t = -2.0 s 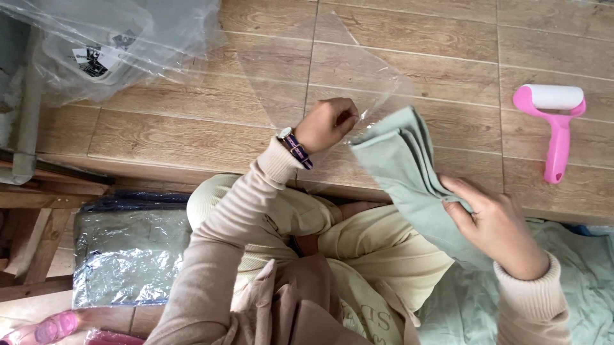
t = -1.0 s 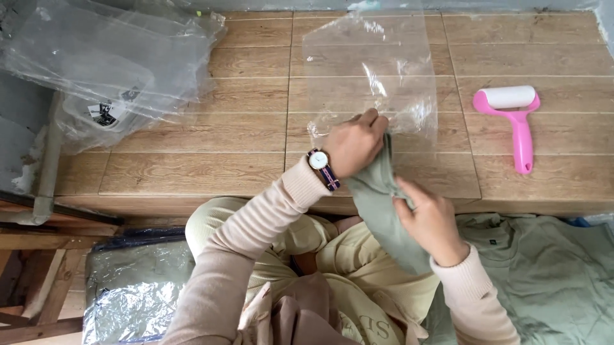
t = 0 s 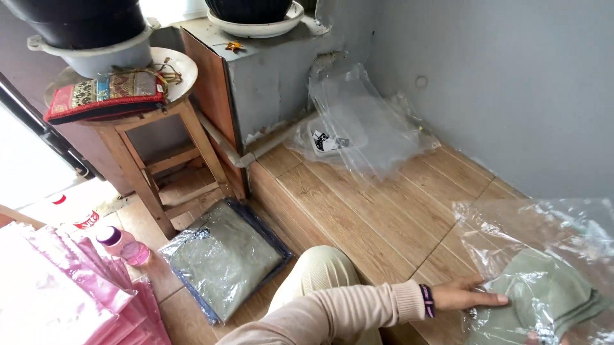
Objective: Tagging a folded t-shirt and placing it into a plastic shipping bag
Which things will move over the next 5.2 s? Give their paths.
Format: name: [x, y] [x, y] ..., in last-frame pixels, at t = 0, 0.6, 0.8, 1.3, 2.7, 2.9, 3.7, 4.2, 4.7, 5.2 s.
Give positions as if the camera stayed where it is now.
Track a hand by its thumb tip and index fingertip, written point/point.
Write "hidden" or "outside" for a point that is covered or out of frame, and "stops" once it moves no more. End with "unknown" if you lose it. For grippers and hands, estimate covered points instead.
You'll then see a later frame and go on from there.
folded sage green t-shirt: [546, 322] [530, 295] [504, 290] [504, 295] [510, 303] [503, 306] [503, 320] [525, 326] [512, 308] [513, 299]
clear plastic bag: [542, 268] [527, 286] [507, 277] [500, 273] [504, 277] [501, 281] [495, 292] [518, 302] [506, 287] [509, 282]
left hand: [500, 301]/[504, 283] [494, 302]/[478, 275] [483, 289]/[481, 275] [480, 287]/[472, 275] [466, 305]/[457, 280] [462, 302]/[454, 281] [458, 301]/[449, 271] [460, 311]/[454, 271] [476, 336]/[477, 303] [483, 307]/[483, 300]

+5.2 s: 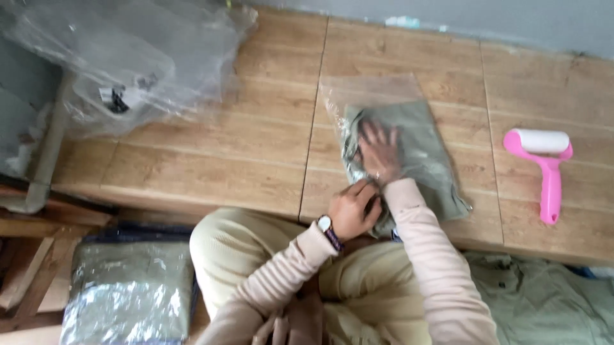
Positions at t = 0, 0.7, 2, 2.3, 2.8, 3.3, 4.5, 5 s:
folded sage green t-shirt: [403, 163] [385, 136] [371, 129] [373, 133] [378, 131] [388, 129] [407, 152] [409, 102]
clear plastic bag: [393, 149] [379, 127] [369, 121] [370, 123] [376, 121] [386, 120] [406, 146] [415, 113]
left hand: [381, 200]/[378, 193] [365, 176]/[363, 178] [356, 174]/[354, 167] [350, 169]/[346, 171] [347, 169]/[347, 169] [357, 174]/[359, 174] [352, 164]/[349, 156] unknown
right hand: [355, 156]/[360, 134] [334, 122]/[326, 109] [359, 142]/[366, 121] [364, 182]/[350, 154] [359, 179]/[342, 157] [365, 180]/[352, 159] [470, 166]/[469, 160] unknown

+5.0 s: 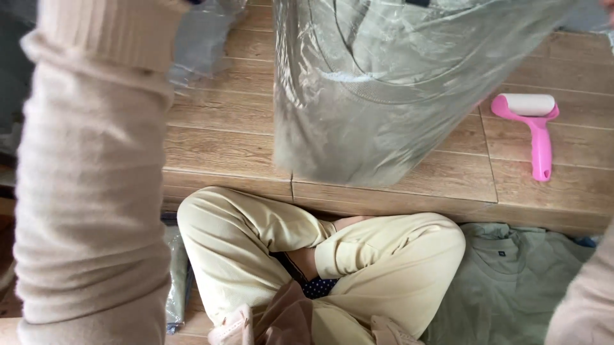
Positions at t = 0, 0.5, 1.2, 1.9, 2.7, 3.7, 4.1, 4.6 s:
folded sage green t-shirt: [384, 64] [387, 28] [323, 83] [327, 84] [333, 101] stops
clear plastic bag: [390, 75] [398, 55] [327, 91] [331, 92] [337, 109] stops

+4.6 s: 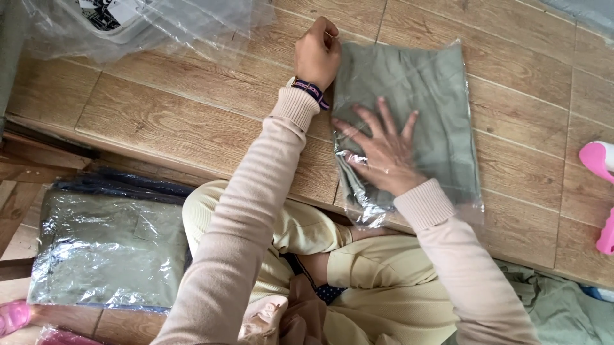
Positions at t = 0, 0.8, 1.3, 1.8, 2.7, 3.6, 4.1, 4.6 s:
folded sage green t-shirt: [405, 125] [414, 143] [405, 149] [412, 125] [411, 123] [406, 125] [381, 105] [376, 98]
clear plastic bag: [407, 134] [414, 157] [406, 164] [412, 141] [411, 140] [406, 141] [382, 118] [378, 111]
left hand: [330, 42]/[332, 35] [388, 115]/[383, 69] [393, 132]/[390, 72] [392, 148]/[403, 85] [398, 112]/[395, 82] [397, 140]/[402, 91] [400, 149]/[408, 103] [396, 150]/[408, 97]
right hand: [344, 158]/[339, 120] [381, 199]/[396, 144] [379, 213]/[387, 162] [381, 186]/[396, 131] [364, 202]/[361, 172] [408, 209]/[413, 174] [393, 177]/[397, 148] [399, 167]/[402, 136]

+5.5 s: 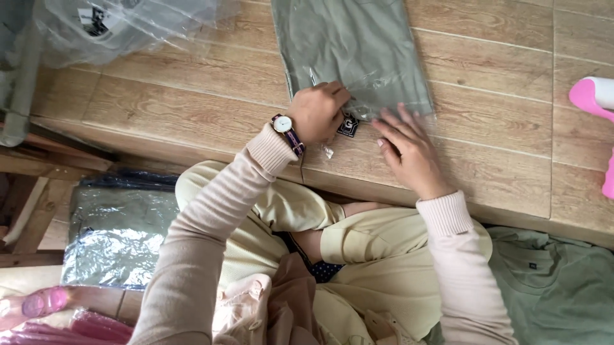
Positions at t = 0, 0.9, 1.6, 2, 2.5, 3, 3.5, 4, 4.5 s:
folded sage green t-shirt: [350, 43] [360, 53] [354, 56] [349, 60] [354, 69] [346, 76] stops
clear plastic bag: [355, 62] [362, 70] [357, 73] [351, 77] [354, 87] [347, 84] stops
left hand: [336, 109]/[342, 101] [339, 101]/[347, 90] [325, 123]/[323, 121] [336, 141]/[346, 103] [321, 147]/[326, 124] [355, 143]/[355, 97] [356, 138]/[355, 93] [354, 145]/[351, 96] [337, 62]/[325, 27]
right hand: [379, 140]/[371, 122] [349, 138]/[344, 117] [360, 167]/[359, 149] [336, 159]/[338, 133] [356, 176]/[374, 130] [381, 100]/[392, 68] [348, 22]/outside [357, 76]/[359, 41] [366, 111]/[373, 74]

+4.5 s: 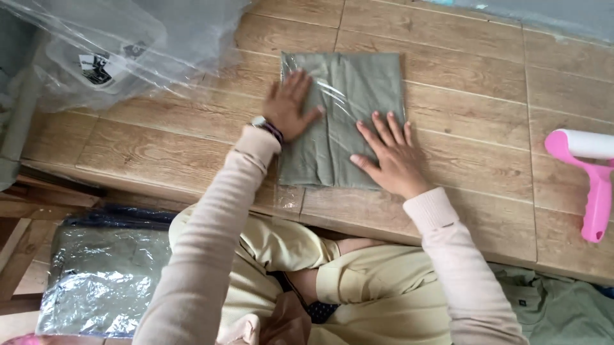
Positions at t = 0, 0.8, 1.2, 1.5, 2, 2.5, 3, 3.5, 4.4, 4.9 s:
folded sage green t-shirt: [342, 120] [342, 120] [342, 120] [342, 120] [342, 120] [342, 120] [335, 138] [340, 140] [333, 149] [358, 134]
clear plastic bag: [342, 132] [342, 132] [342, 132] [342, 132] [333, 150] [333, 151] [336, 141] [341, 140] [336, 142] [348, 134]
left hand: [325, 112]/[313, 81] [322, 123]/[318, 83] [288, 190]/[289, 151] [267, 216]/[277, 194] [274, 206]/[278, 199] [269, 194]/[273, 191] [271, 171]/[273, 174] [275, 141]/[272, 150] [347, 183]/[353, 157] [359, 207]/[358, 168]
right hand: [354, 159]/[359, 125] [368, 149]/[368, 123] [367, 167]/[363, 142] [405, 226]/[391, 202] [408, 219]/[400, 212] [401, 218]/[396, 205] [409, 188]/[409, 183] [408, 163]/[409, 162] [399, 171]/[402, 169] [348, 186]/[349, 154]

